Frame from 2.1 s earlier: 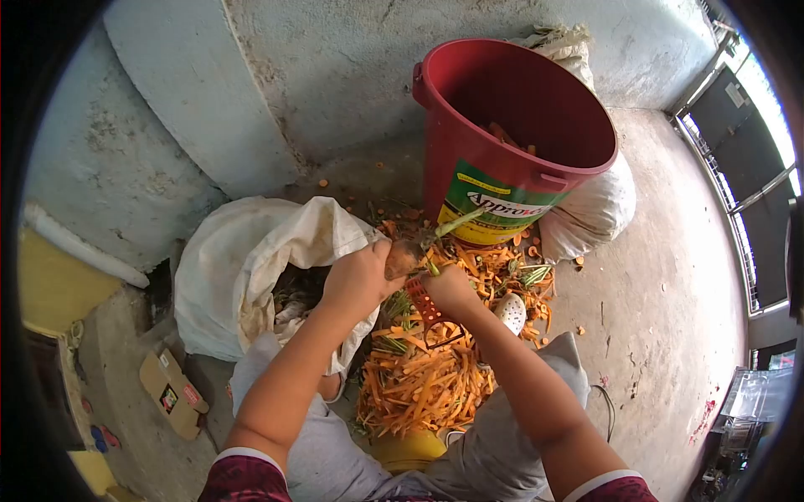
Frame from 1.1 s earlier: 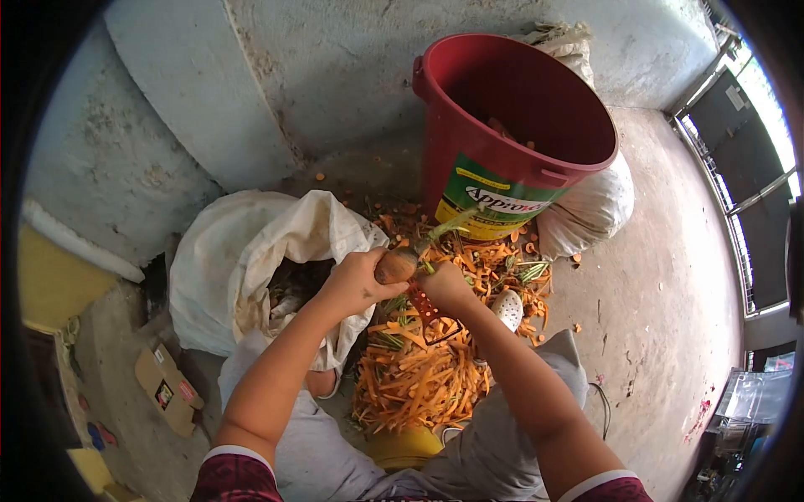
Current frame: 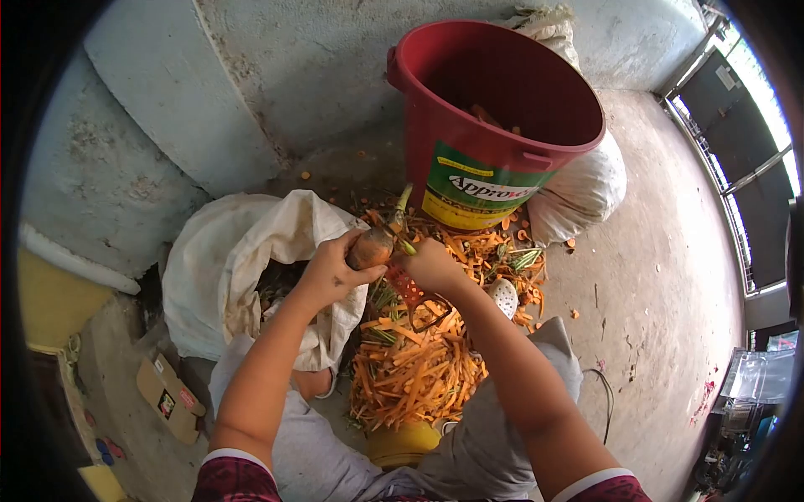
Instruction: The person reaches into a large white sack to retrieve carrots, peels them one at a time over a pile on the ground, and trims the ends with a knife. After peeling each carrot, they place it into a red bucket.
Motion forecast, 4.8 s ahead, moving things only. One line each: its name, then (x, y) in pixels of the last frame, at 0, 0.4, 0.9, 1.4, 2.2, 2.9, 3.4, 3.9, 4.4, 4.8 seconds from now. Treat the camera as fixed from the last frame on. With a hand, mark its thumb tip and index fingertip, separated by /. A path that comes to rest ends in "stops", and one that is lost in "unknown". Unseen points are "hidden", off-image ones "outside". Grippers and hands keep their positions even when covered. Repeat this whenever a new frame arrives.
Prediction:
thick carrot: (371, 248) (357, 249) (353, 247) (348, 247) (385, 256) (400, 271) (400, 296) (366, 281) (393, 288) (388, 271)
orange plastic peeler-grater: (412, 291) (405, 299) (413, 298) (418, 231) (424, 197) (401, 228) (497, 181) (361, 230) (434, 201) (442, 194)
knife with yellow-green handle: (403, 243) (396, 252) (413, 263) (450, 205) (480, 167) (436, 194) (534, 173) (404, 202) (473, 182) (498, 172)
left hand: (383, 269)/(372, 243) (350, 267)/(348, 233) (354, 260)/(342, 225) (312, 215)/(351, 218) (379, 220)/(397, 220) (386, 227)/(411, 234) (395, 264)/(417, 284) (363, 237)/(383, 246) (391, 252)/(415, 270) (385, 234)/(408, 252)
right hand: (399, 258)/(411, 266) (389, 268)/(403, 275) (413, 281)/(422, 288) (430, 200)/(426, 216) (447, 161)/(433, 171) (415, 192)/(421, 194) (514, 164)/(510, 171) (378, 195)/(383, 188) (453, 181)/(459, 174) (467, 165)/(462, 171)

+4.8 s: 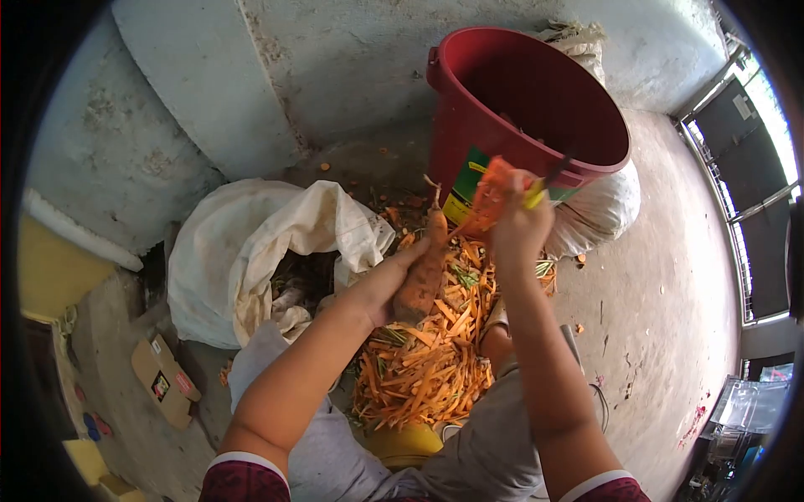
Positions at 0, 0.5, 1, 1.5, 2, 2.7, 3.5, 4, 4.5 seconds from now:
thick carrot: (423, 272) (417, 284) (426, 279) (405, 290) (441, 292) (413, 292) (411, 284) (421, 283) (430, 275)
orange plastic peeler-grater: (486, 201) (428, 239) (524, 195) (412, 245) (534, 190) (423, 245) (424, 234) (437, 239) (447, 228)
knife with yellow-green handle: (543, 186) (469, 217) (565, 188) (450, 224) (575, 186) (461, 224) (473, 221) (479, 223) (494, 209)
left hand: (425, 235)/(444, 255) (423, 241)/(443, 252) (426, 245)/(448, 268) (413, 238)/(433, 247) (438, 256)/(458, 281) (420, 240)/(441, 254) (413, 233)/(435, 244) (428, 234)/(450, 250) (434, 227)/(457, 242)
right hand: (515, 175)/(508, 181) (451, 215)/(457, 201) (543, 182)/(538, 187) (429, 222)/(436, 202) (559, 174)/(556, 179) (441, 224)/(450, 205) (449, 203)/(454, 197) (462, 223)/(471, 200) (473, 205)/(479, 195)

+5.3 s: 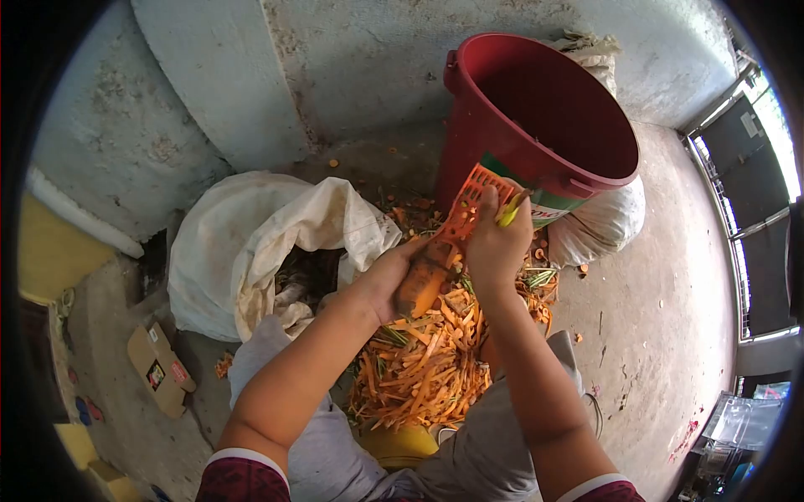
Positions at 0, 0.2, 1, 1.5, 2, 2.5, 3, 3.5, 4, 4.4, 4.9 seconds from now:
thick carrot: (425, 280) (425, 284) (421, 281) (441, 288) (421, 284) (429, 277) (420, 285) (430, 264) (432, 284) (435, 271) (413, 225)
orange plastic peeler-grater: (467, 212) (466, 217) (436, 237) (557, 194) (434, 238) (538, 197) (434, 241) (534, 196) (465, 224) (558, 190) (479, 235)
knife with yellow-green handle: (513, 208) (510, 210) (492, 227) (605, 194) (484, 229) (583, 195) (481, 230) (588, 197) (512, 222) (609, 195) (505, 208)
left hand: (424, 234)/(448, 250) (425, 243)/(449, 261) (422, 233)/(446, 240) (440, 252)/(462, 275) (423, 243)/(445, 249) (432, 241)/(449, 265) (428, 235)/(448, 254) (426, 233)/(449, 253) (437, 241)/(457, 264) (435, 241)/(453, 258) (420, 254)/(408, 228)
right hand: (492, 184)/(498, 182) (488, 191)/(494, 188) (464, 207)/(469, 201) (583, 180)/(579, 181) (457, 213)/(466, 201) (559, 182)/(551, 186) (459, 215)/(467, 204) (558, 181)/(552, 180) (490, 208)/(501, 197) (583, 181)/(576, 178) (484, 203)/(484, 203)

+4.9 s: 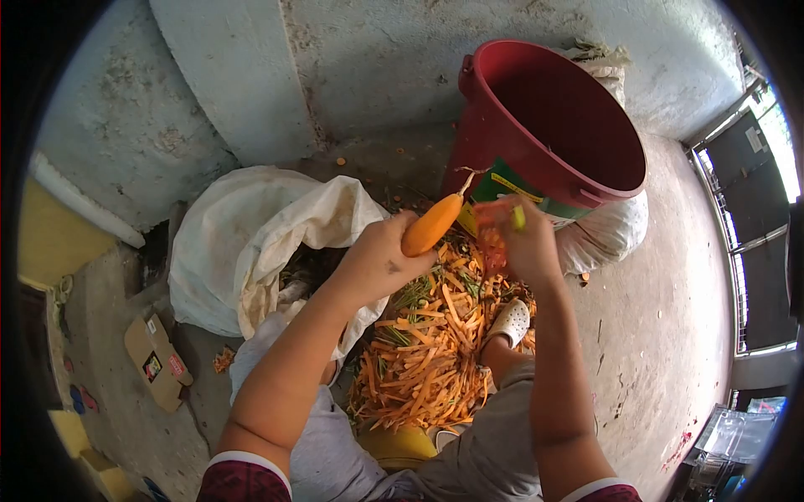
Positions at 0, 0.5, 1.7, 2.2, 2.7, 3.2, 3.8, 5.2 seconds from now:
thick carrot: (428, 228) (426, 254) (428, 235) (429, 238) (438, 246) (447, 252) (446, 250) (442, 311)
orange plastic peeler-grater: (491, 241) (467, 281) (440, 274) (455, 272) (463, 298) (466, 301) (468, 300) (442, 337)
knife with yellow-green handle: (518, 216) (475, 238) (484, 221) (478, 229) (467, 251) (473, 259) (473, 255) hidden
left hand: (435, 258)/(423, 231) (449, 270)/(442, 254) (440, 246)/(441, 214) (433, 269)/(429, 238) (442, 274)/(432, 254) (444, 272)/(434, 250) (443, 272)/(435, 250) (426, 333)/(436, 307)
right hand: (498, 210)/(498, 209) (461, 240)/(463, 233) (450, 227)/(434, 223) (456, 224)/(459, 221) (463, 266)/(464, 250) (468, 271)/(472, 261) (467, 266)/(468, 265) (427, 312)/(426, 307)

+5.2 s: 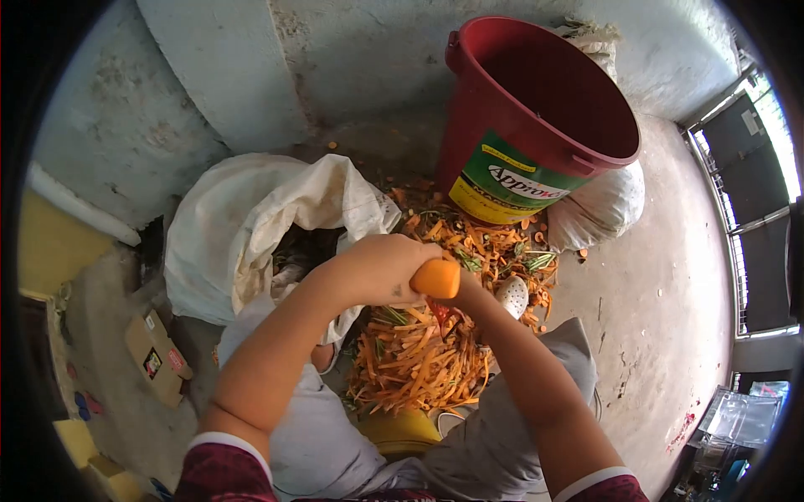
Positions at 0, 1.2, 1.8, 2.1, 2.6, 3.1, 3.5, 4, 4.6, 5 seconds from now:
long slender carrot with green stalks: hidden hidden hidden hidden hidden hidden hidden (288, 288) (418, 242) (415, 238)
orange plastic peeler-grater: (438, 314) (439, 246) (415, 229) (420, 230) (415, 236) (424, 241) (438, 244) (452, 255) (485, 230) (486, 223)
knife with yellow-green handle: hidden (446, 210) (418, 193) (423, 192) (421, 203) (438, 215) (453, 216) (454, 219) (515, 196) (541, 202)
large open white sack: (275, 243) (275, 243) (282, 214) (274, 217) (270, 229) (273, 237) (273, 235) (270, 241) stops
left hand: (418, 301)/(428, 274) (281, 238)/(283, 244) (243, 201)/(239, 180) (205, 210)/(196, 189) (244, 234)/(238, 219) (243, 240)/(233, 232) (252, 223)/(243, 220) (270, 303)/(257, 288) (402, 237)/(431, 261) (409, 198)/(424, 213)
right hand: (422, 288)/(421, 283) (440, 222)/(448, 221) (415, 205)/(423, 201) (418, 204)/(425, 200) (413, 210)/(420, 207) (420, 223)/(424, 215) (435, 222)/(443, 216) (451, 227)/(460, 221) (498, 201)/(497, 198) (512, 194)/(498, 203)

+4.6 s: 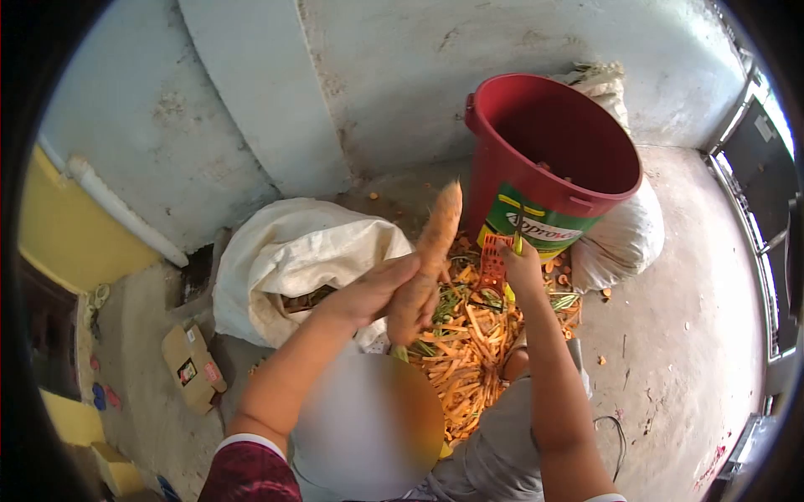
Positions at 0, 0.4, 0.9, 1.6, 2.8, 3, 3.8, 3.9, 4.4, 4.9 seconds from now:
long slender carrot with green stalks: (427, 261) (437, 270) (454, 287) (457, 285) (434, 301) (448, 300) (447, 303) (457, 300) (455, 296) (446, 266)
orange plastic peeler-grater: (494, 264) (492, 257) (462, 254) (508, 232) (442, 268) (499, 238) (488, 238) (525, 221) (540, 219) (484, 223)
knife with yellow-green handle: (518, 235) (537, 237) (495, 235) (547, 224) (475, 250) (534, 225) (523, 225) (559, 213) (579, 209) (523, 222)
left hand: (414, 254)/(438, 277) (432, 238)/(444, 251) (456, 251)/(470, 256) (455, 268)/(467, 283) (444, 260)/(462, 274) (449, 273)/(466, 295) (452, 269)/(466, 297) (454, 278)/(466, 310) (451, 282)/(467, 308) (438, 247)/(461, 267)
right hand: (502, 239)/(503, 238) (511, 232)/(502, 241) (479, 224)/(479, 230) (530, 210)/(524, 220) (465, 240)/(466, 239) (524, 216)/(521, 220) (509, 217)/(511, 223) (546, 203)/(542, 212) (559, 198)/(551, 205) (499, 207)/(497, 210)

